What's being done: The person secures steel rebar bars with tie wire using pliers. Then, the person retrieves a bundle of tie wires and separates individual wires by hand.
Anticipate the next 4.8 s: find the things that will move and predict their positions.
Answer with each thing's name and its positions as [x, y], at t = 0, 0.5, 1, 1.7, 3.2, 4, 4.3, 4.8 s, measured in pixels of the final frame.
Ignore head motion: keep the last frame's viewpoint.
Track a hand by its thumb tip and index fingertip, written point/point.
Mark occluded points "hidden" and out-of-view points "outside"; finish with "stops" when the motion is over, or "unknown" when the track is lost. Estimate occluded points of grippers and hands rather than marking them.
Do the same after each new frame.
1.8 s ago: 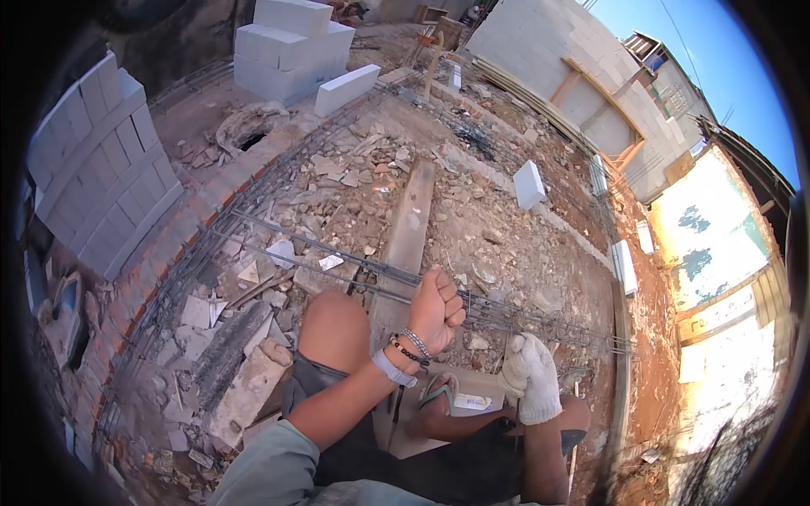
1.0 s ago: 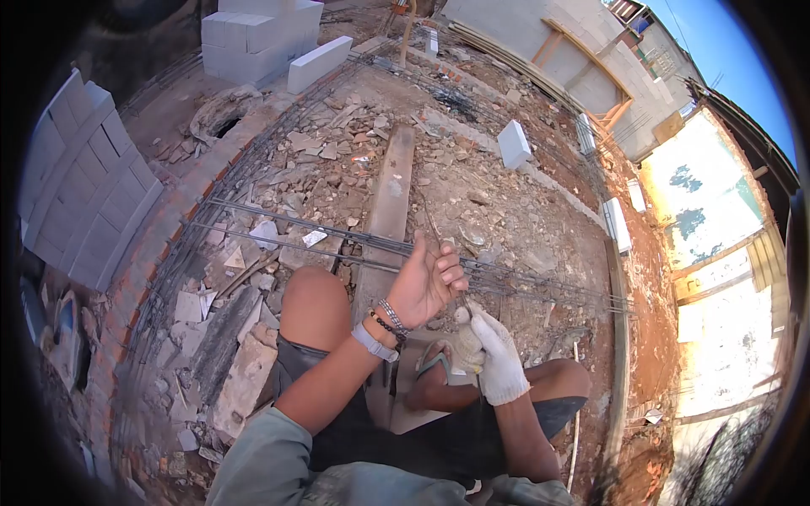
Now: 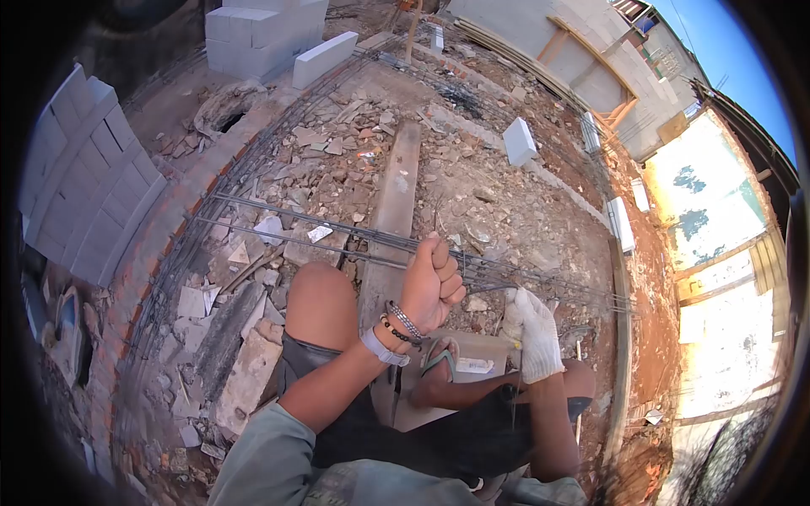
long dark strand of tie wires: [461, 288] [457, 292] [434, 270] [442, 289] [453, 276] [394, 280] [436, 263] [410, 274]
left hand: [434, 232]/[427, 269] [430, 229]/[423, 263] [408, 204]/[411, 234] [421, 219]/[423, 253] [431, 226]/[429, 262] [375, 202]/[376, 233] [398, 209]/[426, 225] [379, 210]/[384, 238]
right hand: [520, 299]/[506, 297] [547, 300]/[527, 313] [462, 357]/[454, 352] [508, 358]/[501, 349] [532, 285]/[525, 274] [451, 393]/[434, 385] [457, 360]/[448, 345] [484, 345]/[479, 338]

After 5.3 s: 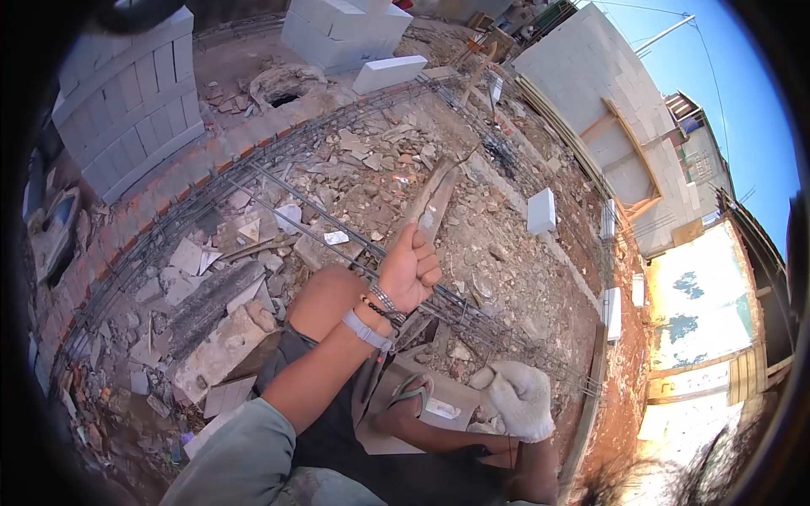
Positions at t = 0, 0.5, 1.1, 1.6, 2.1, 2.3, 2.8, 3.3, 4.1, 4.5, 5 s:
long dark strand of tie wires: [424, 278] [424, 284] [416, 269] [413, 283] [422, 261] [427, 276] [439, 282] [441, 286] [452, 292] [435, 310] [439, 294]
left hand: [413, 217]/[410, 248] [405, 215]/[402, 246] [394, 202]/[414, 216] [402, 211]/[408, 235] [411, 217]/[409, 245] [415, 220]/[411, 250] [429, 229]/[422, 258] [430, 233]/[423, 261] [438, 253]/[455, 274] [429, 255]/[427, 284] [428, 249]/[419, 279]
right hand: [488, 380]/[476, 373] [499, 371]/[484, 359] [451, 364]/[441, 363] [457, 362]/[458, 351] [429, 386]/[432, 377] [557, 330]/[533, 330] [563, 303]/[550, 297] [548, 302]/[538, 303] [443, 376]/[441, 362] [478, 375]/[477, 363] [507, 339]/[493, 336]

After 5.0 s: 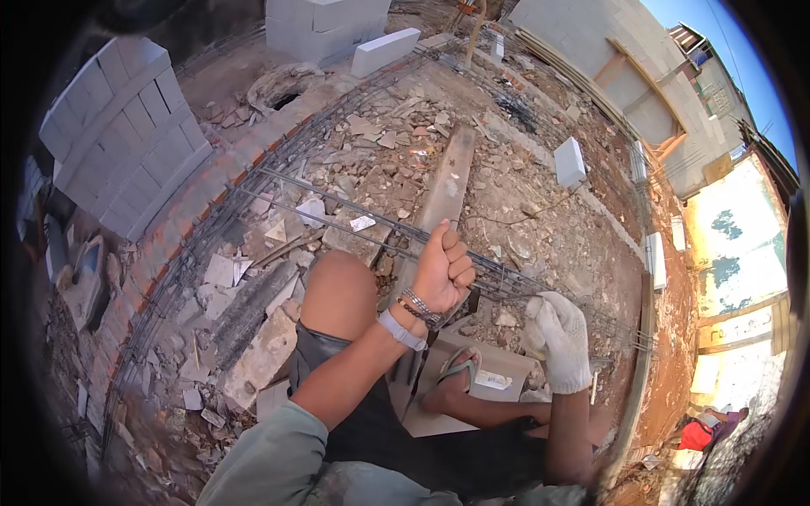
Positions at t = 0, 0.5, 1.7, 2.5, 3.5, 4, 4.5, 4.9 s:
long dark strand of tie wires: [461, 266] [465, 281] [454, 256] [464, 266] [455, 260] [505, 254] [479, 276] [429, 260]
left hand: [443, 219]/[439, 252] [454, 234]/[448, 264] [449, 243]/[460, 275] [458, 255]/[459, 289] [449, 260]/[451, 292] [482, 247]/[498, 279] [435, 224]/[426, 249] [390, 246]/[389, 243]
right hand: [538, 306]/[524, 304] [550, 295]/[532, 301] [451, 347]/[456, 342] [487, 325]/[490, 322] [464, 395]/[453, 377] [512, 480]/[501, 489] [492, 480]/[474, 498] [494, 457]/[476, 470]

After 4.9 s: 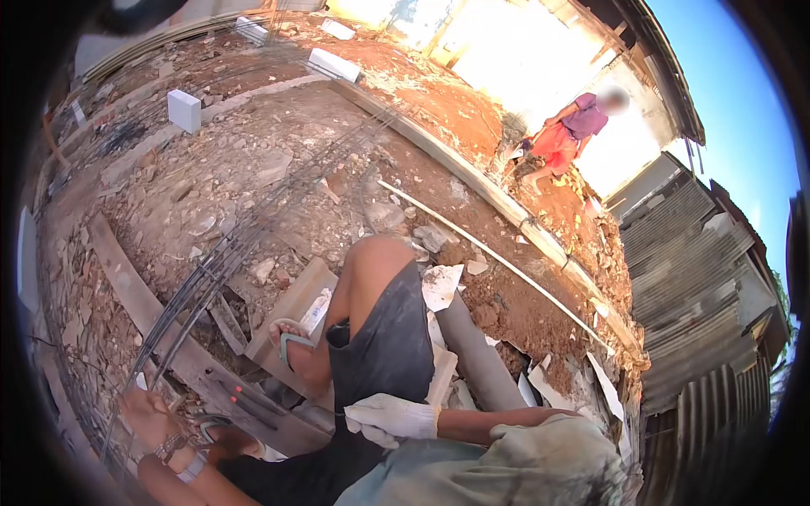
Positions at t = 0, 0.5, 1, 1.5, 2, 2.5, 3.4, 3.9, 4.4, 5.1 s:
long dark strand of tie wires: [137, 400] [125, 406] [119, 429] [137, 400] [142, 388] [129, 400] [119, 400] [133, 405] [126, 400] [142, 380]
left hand: [143, 400]/[140, 399] [107, 397]/[118, 406] [87, 426]/[100, 435] [117, 391]/[127, 411] [115, 378]/[122, 400] [99, 390]/[111, 413] [91, 391]/[102, 411] [119, 397]/[119, 407] [98, 388]/[120, 403] [107, 373]/[134, 380]
right hand: [351, 411]/[362, 431] [338, 395]/[345, 419] [363, 370]/[363, 375] [237, 393]/[231, 359] [175, 405]/[193, 422] [172, 406]/[196, 421] [198, 430]/[204, 421] [247, 416]/[226, 407] [299, 451]/[301, 445] [324, 451]/[344, 447]

